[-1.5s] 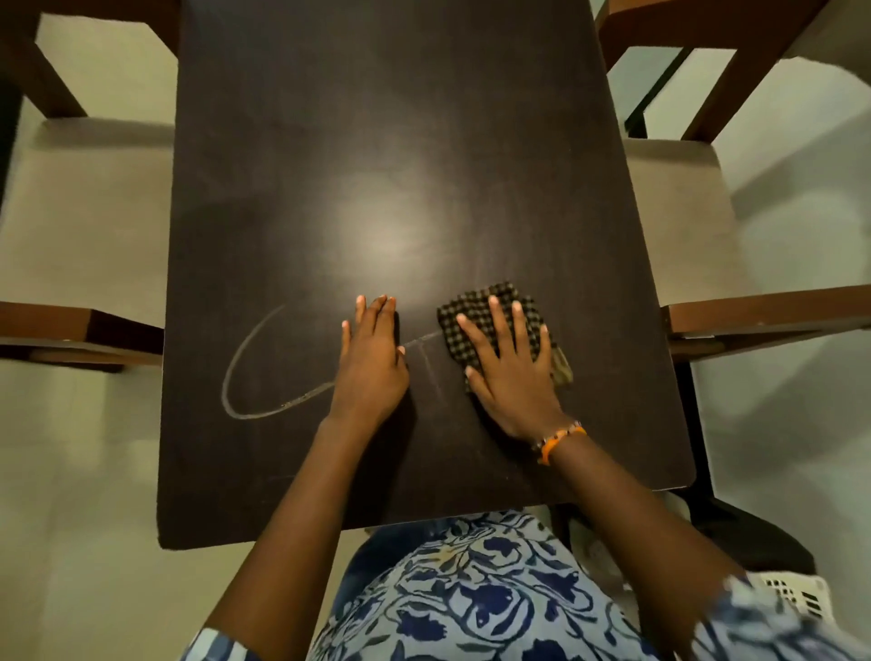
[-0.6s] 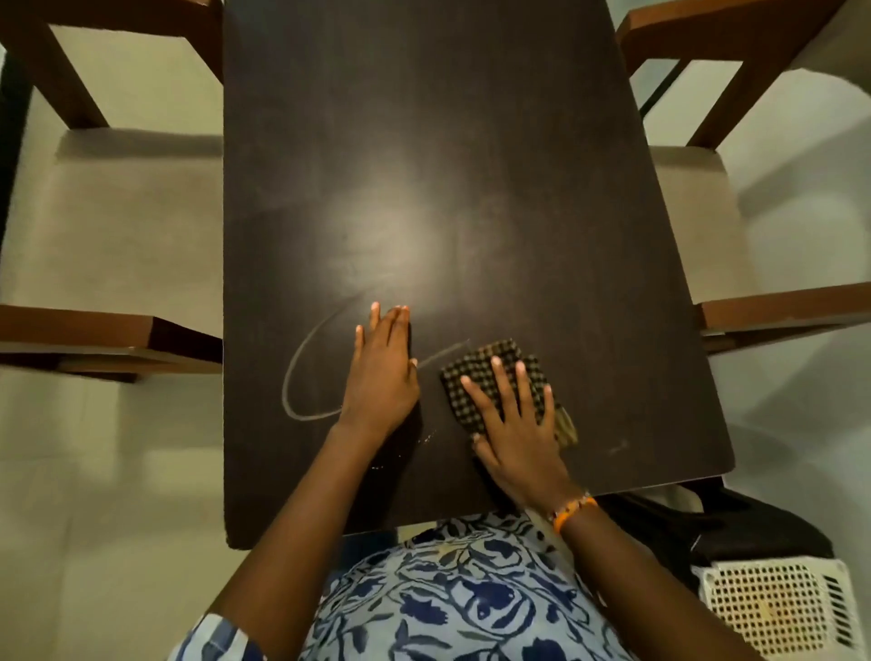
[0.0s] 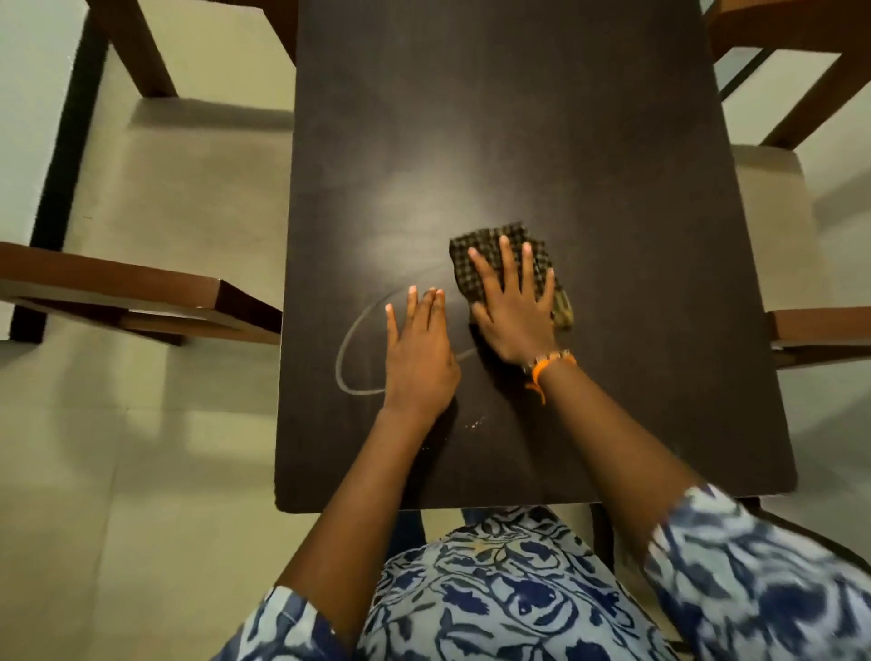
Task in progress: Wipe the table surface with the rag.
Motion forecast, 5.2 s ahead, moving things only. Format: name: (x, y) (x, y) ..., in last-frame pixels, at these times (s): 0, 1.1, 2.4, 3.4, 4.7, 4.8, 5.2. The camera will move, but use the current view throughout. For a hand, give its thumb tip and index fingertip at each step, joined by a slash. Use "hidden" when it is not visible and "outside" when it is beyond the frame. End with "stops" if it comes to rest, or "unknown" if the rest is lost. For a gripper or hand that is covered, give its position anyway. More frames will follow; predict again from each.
dark checkered rag: (506, 273) (439, 321) (353, 392) (354, 378) (501, 424) (442, 432) (302, 459)
left hand: (439, 333)/(435, 279) (363, 354)/(357, 299) (270, 373)/(269, 316) (268, 418)/(277, 388) (268, 478)/(282, 447) (267, 480)/(280, 446) (254, 503)/(275, 473)
right hand: (476, 301)/(477, 247) (412, 355)/(410, 296) (336, 442)/(315, 385) (346, 423)/(323, 369) (458, 447)/(486, 392) (401, 458)/(424, 398) (282, 516)/(261, 457)

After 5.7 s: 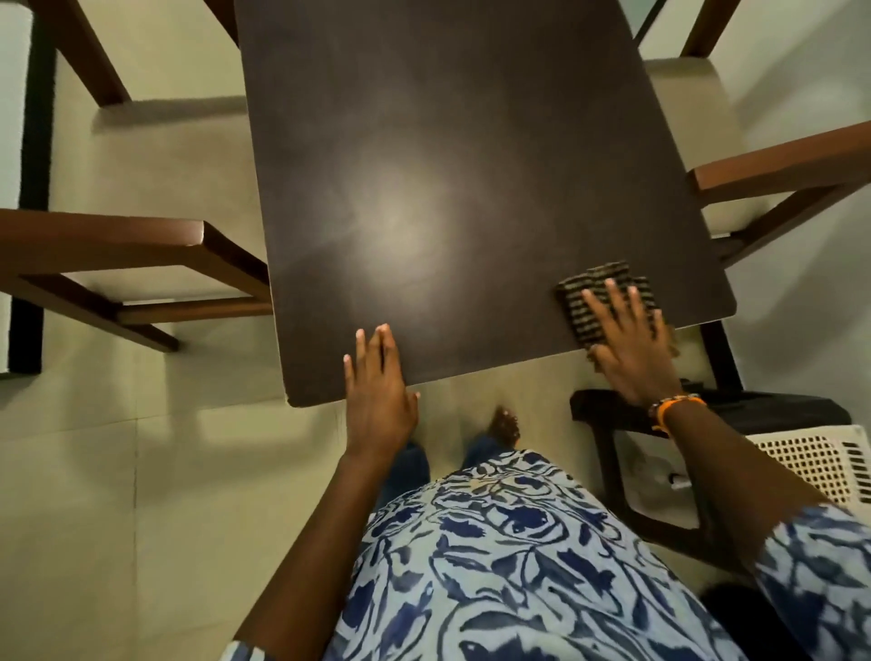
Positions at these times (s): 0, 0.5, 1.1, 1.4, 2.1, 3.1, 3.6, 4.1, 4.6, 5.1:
dark checkered rag: (608, 307) (555, 309) (714, 278) (650, 288) (669, 210) (605, 312) (692, 297) (371, 382) (570, 343) (713, 313)
left hand: (414, 378)/(380, 318) (456, 376)/(423, 310) (528, 348)/(513, 284) (525, 349)/(508, 286) (532, 353)/(507, 266) (519, 381)/(484, 306) (504, 387)/(472, 310) (366, 450)/(330, 393) (444, 417)/(435, 354) (632, 369)/(627, 290)
right hand: (596, 346)/(593, 290) (522, 345)/(527, 290) (691, 300)/(696, 260) (616, 308)/(620, 267) (638, 230)/(643, 187) (599, 356)/(568, 314) (660, 334)/(666, 284) (366, 442)/(327, 393) (603, 375)/(540, 352) (749, 345)/(691, 310)

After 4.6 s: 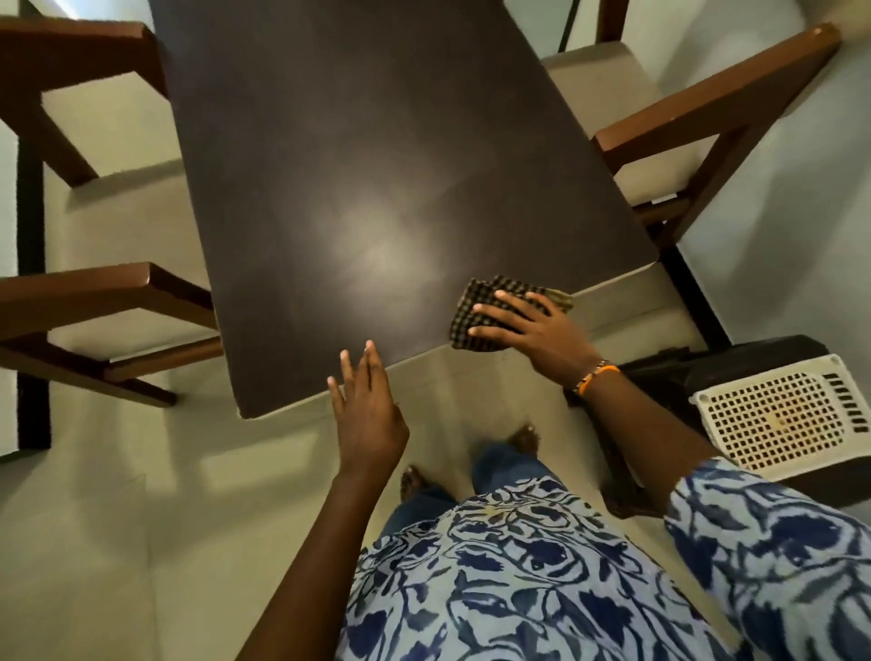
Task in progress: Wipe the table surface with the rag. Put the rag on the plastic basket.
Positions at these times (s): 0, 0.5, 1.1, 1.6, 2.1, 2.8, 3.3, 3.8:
dark checkered rag: (501, 313) (631, 260) (690, 297) (773, 321) (780, 424) (808, 419) (793, 413) (789, 416)
left hand: (385, 401)/(365, 342) (552, 323)/(530, 249) (722, 276)/(691, 277) (785, 294)/(803, 289) (805, 393)/(771, 393) (806, 403)/(794, 379) (769, 408)/(755, 413) (760, 406)/(751, 394)
right hand: (539, 338)/(475, 327) (670, 284)/(611, 262) (676, 317)/(702, 272) (798, 334)/(805, 328) (805, 412)/(793, 414) (817, 434)/(823, 441) (789, 419)/(791, 408) (772, 436)/(761, 419)

